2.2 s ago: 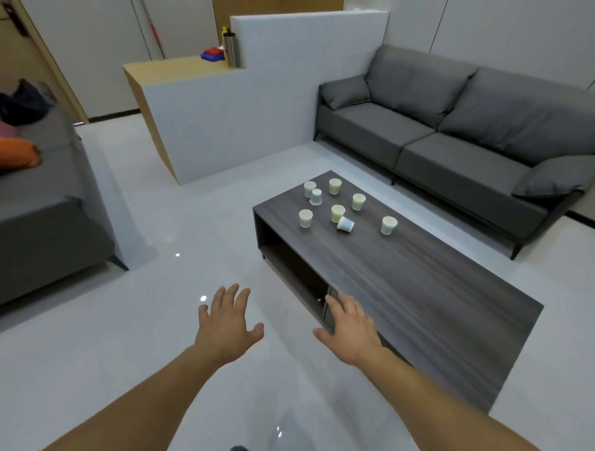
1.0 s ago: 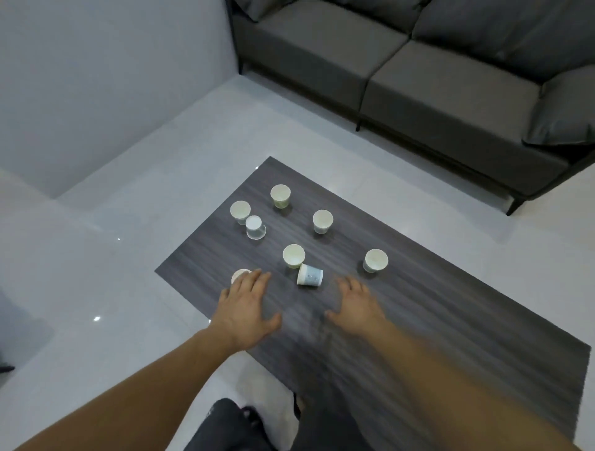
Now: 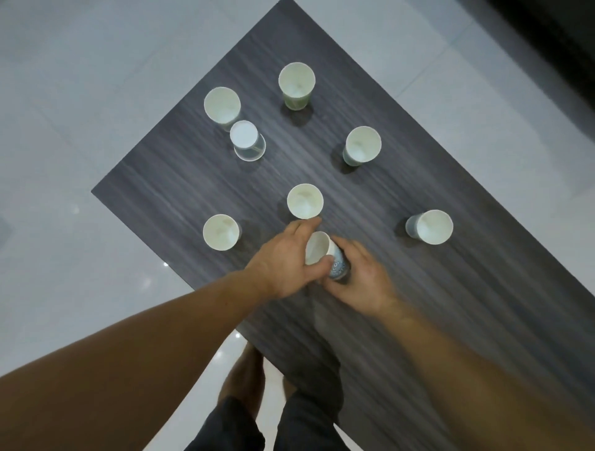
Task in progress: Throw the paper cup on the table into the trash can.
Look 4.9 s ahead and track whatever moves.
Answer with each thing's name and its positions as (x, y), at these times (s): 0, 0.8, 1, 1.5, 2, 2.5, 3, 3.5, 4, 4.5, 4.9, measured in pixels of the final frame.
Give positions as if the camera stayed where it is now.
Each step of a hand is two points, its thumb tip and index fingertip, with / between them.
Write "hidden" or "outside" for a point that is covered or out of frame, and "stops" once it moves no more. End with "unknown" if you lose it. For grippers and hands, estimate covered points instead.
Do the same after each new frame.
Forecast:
blue and white paper cup: (326, 255) (277, 285) (225, 299) outside outside outside outside outside outside outside outside
blue and white paper cup: (430, 227) (371, 257) (302, 284) outside outside outside outside outside outside outside outside
left hand: (332, 256)/(319, 214) (288, 298)/(273, 260) (236, 319)/(212, 277) outside outside outside outside outside outside outside outside
right hand: (318, 278)/(328, 238) (366, 270)/(378, 237) (301, 304)/(304, 259) outside outside outside outside outside outside outside outside

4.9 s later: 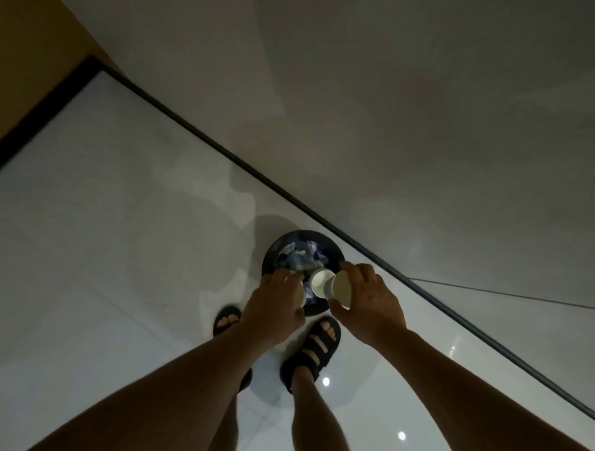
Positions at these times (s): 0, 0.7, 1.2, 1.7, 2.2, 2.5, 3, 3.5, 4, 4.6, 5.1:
blue and white paper cup: (302, 294) (297, 280) (291, 286) (284, 294) (284, 294) hidden hidden hidden hidden hidden hidden
blue and white paper cup: (338, 288) (318, 278) (322, 284) (322, 284) (322, 284) hidden hidden hidden hidden hidden hidden
left hand: (306, 307)/(302, 270) (296, 290)/(297, 264) (304, 272)/(296, 232) (330, 323)/(311, 214) unknown
right hand: (327, 301)/(343, 263) (311, 291)/(322, 257) (314, 288)/(336, 246) (443, 383)/(516, 294) unknown

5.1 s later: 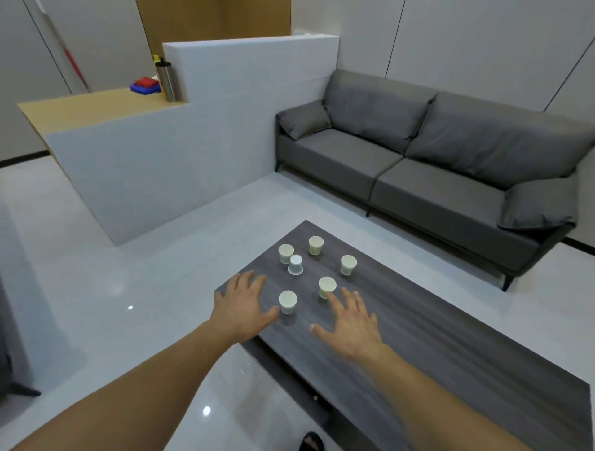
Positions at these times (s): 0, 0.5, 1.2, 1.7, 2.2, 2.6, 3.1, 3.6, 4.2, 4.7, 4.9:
green and white paper cup: (327, 286) (327, 286) (325, 286) (299, 258) (255, 276) (224, 304) (91, 343) outside hidden hidden hidden
white paper cup: (287, 301) (287, 301) (287, 301) (287, 301) (287, 301) (273, 306) (157, 308) outside hidden hidden hidden
left hand: (278, 303)/(262, 270) (296, 253)/(286, 234) (295, 268)/(293, 257) (295, 267)/(296, 249) (259, 286)/(251, 257) (231, 308)/(216, 297) (113, 343)/(67, 331) outside unknown
right hand: (312, 323)/(330, 288) (320, 272)/(337, 253) (316, 291)/(328, 273) (293, 255)/(302, 247) (281, 292)/(281, 273) (272, 307)/(269, 296) (160, 313)/(137, 298) outside unknown

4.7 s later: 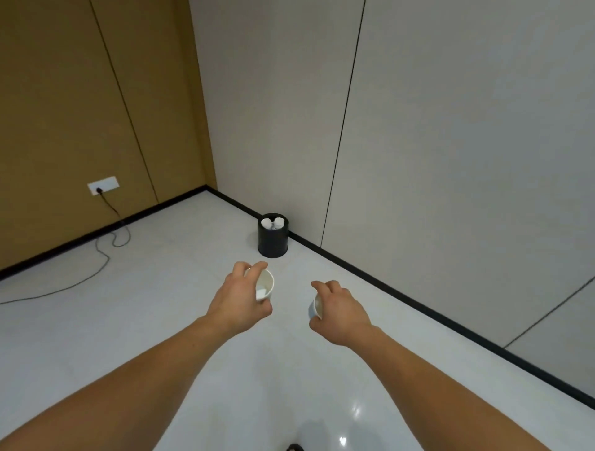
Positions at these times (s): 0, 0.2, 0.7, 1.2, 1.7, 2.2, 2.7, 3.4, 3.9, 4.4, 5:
green and white paper cup: (263, 284) (246, 242) (227, 189) (246, 161) (253, 151) (259, 186) (268, 221) (267, 211) hidden hidden hidden
white paper cup: (315, 307) (292, 259) (262, 202) (269, 173) (275, 157) (278, 187) (277, 218) (278, 220) (278, 220) hidden hidden
left hand: (269, 299)/(263, 261) (252, 254)/(246, 223) (231, 198)/(228, 178) (247, 169)/(247, 155) (255, 156)/(254, 145) (261, 189)/(262, 181) (268, 224)/(269, 218) (271, 213)/(267, 208) (276, 173)/(277, 167) (295, 163)/(305, 158) (333, 230)/(361, 227)
right hand: (313, 316)/(314, 279) (289, 267)/(290, 239) (259, 206)/(263, 189) (265, 177)/(270, 164) (272, 160)/(276, 152) (274, 187)/(281, 183) (274, 219)/(279, 214) (275, 218)/(279, 208) (279, 178)/(290, 173) (294, 173)/(313, 172) (319, 247)/(343, 263)

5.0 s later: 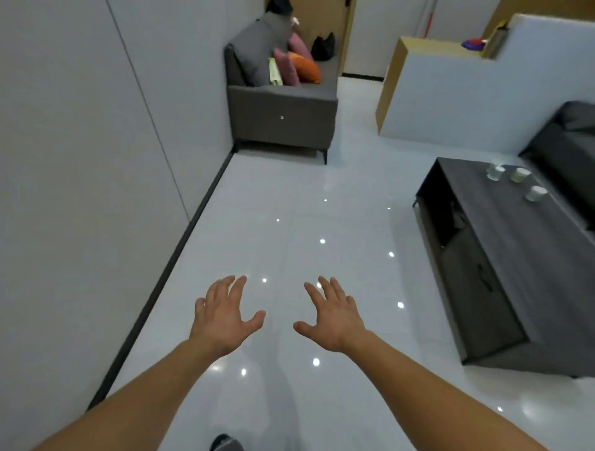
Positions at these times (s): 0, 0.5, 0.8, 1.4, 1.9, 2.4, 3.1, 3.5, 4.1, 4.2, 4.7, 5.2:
pale blue paper cup: (535, 193) (535, 193) (535, 193) (535, 193) (535, 193) (535, 193) (532, 193) (504, 160) (477, 159) (475, 154) (467, 128) (428, 110)
light blue and white paper cup: (496, 173) (496, 173) (496, 173) (496, 173) (496, 173) (496, 173) (496, 173) (496, 173) (494, 174) (492, 174) (483, 144) (441, 112)
left hand: (263, 307)/(240, 272) (353, 203)/(345, 179) (401, 181)/(396, 161) (467, 144)/(462, 130) (490, 123)/(489, 113) (519, 131)/(519, 123) (505, 167)/(505, 164) (499, 164)/(505, 160) (478, 163)/(476, 156) (477, 158)/(473, 152) (469, 133)/(462, 125) (434, 114)/(418, 107)
right hand: (295, 322)/(309, 280) (378, 221)/(399, 200) (419, 197)/(441, 182) (482, 158)/(500, 148) (503, 141)/(521, 136) (527, 148)/(542, 147) (529, 193)/(539, 193) (499, 157)/(506, 160) (489, 173)/(499, 176) (488, 174)/(497, 175) (483, 144)/(485, 146) (445, 115)/(433, 105)

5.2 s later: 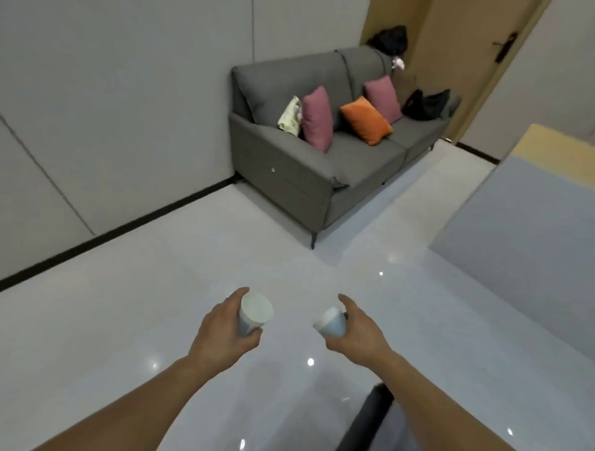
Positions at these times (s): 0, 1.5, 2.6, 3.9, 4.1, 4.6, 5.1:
pale blue paper cup: (254, 312) outside hidden outside stops
light blue and white paper cup: (331, 323) outside outside outside outside outside hidden
right hand: (322, 340)/(338, 292) outside unknown

